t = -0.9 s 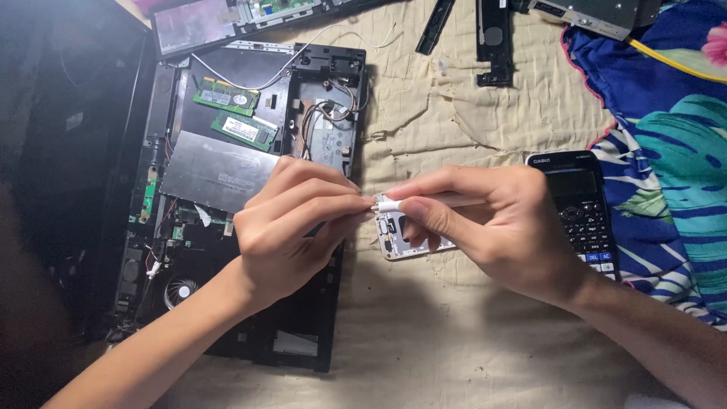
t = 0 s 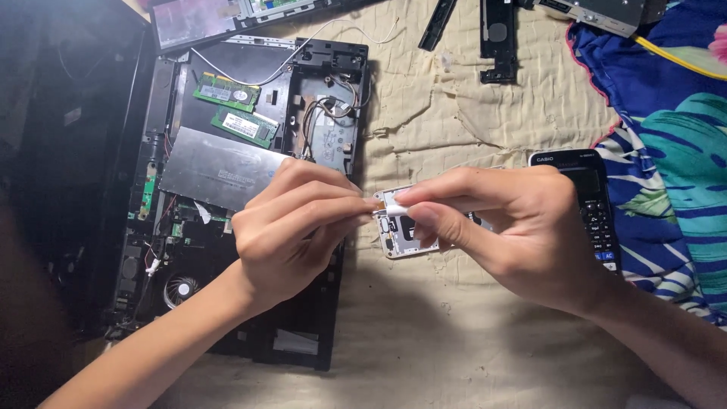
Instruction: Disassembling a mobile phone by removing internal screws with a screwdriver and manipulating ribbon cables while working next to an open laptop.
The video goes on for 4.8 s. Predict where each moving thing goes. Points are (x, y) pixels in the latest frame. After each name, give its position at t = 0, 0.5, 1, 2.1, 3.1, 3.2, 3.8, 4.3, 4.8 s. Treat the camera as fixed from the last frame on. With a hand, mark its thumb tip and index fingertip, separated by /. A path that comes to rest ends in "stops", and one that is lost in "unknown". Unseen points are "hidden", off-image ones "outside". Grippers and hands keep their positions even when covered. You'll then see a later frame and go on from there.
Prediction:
left hand: (362, 210)/(373, 203) (360, 214)/(370, 207) (365, 218)/(369, 208) (363, 218)/(366, 208) (379, 228)/(378, 201) (388, 234)/(375, 187) (416, 287)/(431, 232) (414, 276)/(424, 231) (415, 276)/(425, 231)
right hand: (416, 218)/(402, 201) (421, 217)/(403, 208) (417, 219)/(396, 209) (411, 222)/(397, 209) (413, 198)/(394, 207) (420, 196)/(401, 201) (455, 191)/(469, 194) (444, 193)/(452, 193) (443, 193)/(455, 194)

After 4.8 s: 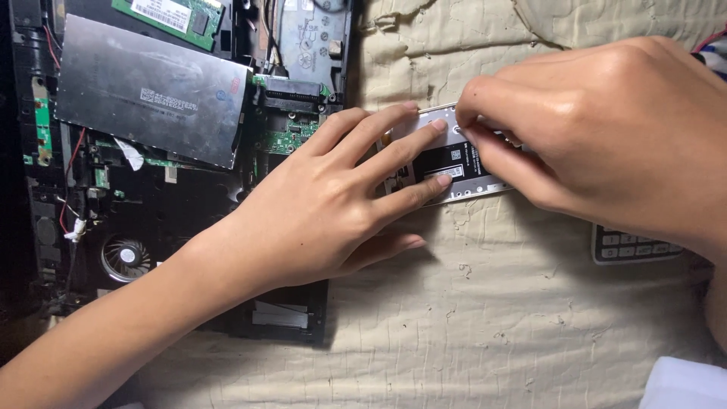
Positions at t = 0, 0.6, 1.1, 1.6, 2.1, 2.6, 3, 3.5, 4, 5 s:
white precision screwdriver: hidden hidden (473, 127) (477, 124) (470, 127) (553, 58) outside outside outside hidden
left hand: (427, 241)/(444, 181) (423, 244)/(441, 183) (426, 247)/(441, 186) (418, 242)/(437, 185) (420, 240)/(437, 186) (421, 230)/(434, 189) (429, 229)/(435, 191) (416, 233)/(440, 187) (419, 233)/(424, 193) (412, 210)/(431, 168)
right hand: (474, 126)/(490, 126) (456, 110)/(496, 101) (468, 125)/(460, 86) (487, 122)/(467, 101) (477, 128)/(463, 108) (459, 123)/(473, 109) (471, 109)/(457, 118) outside outside unknown

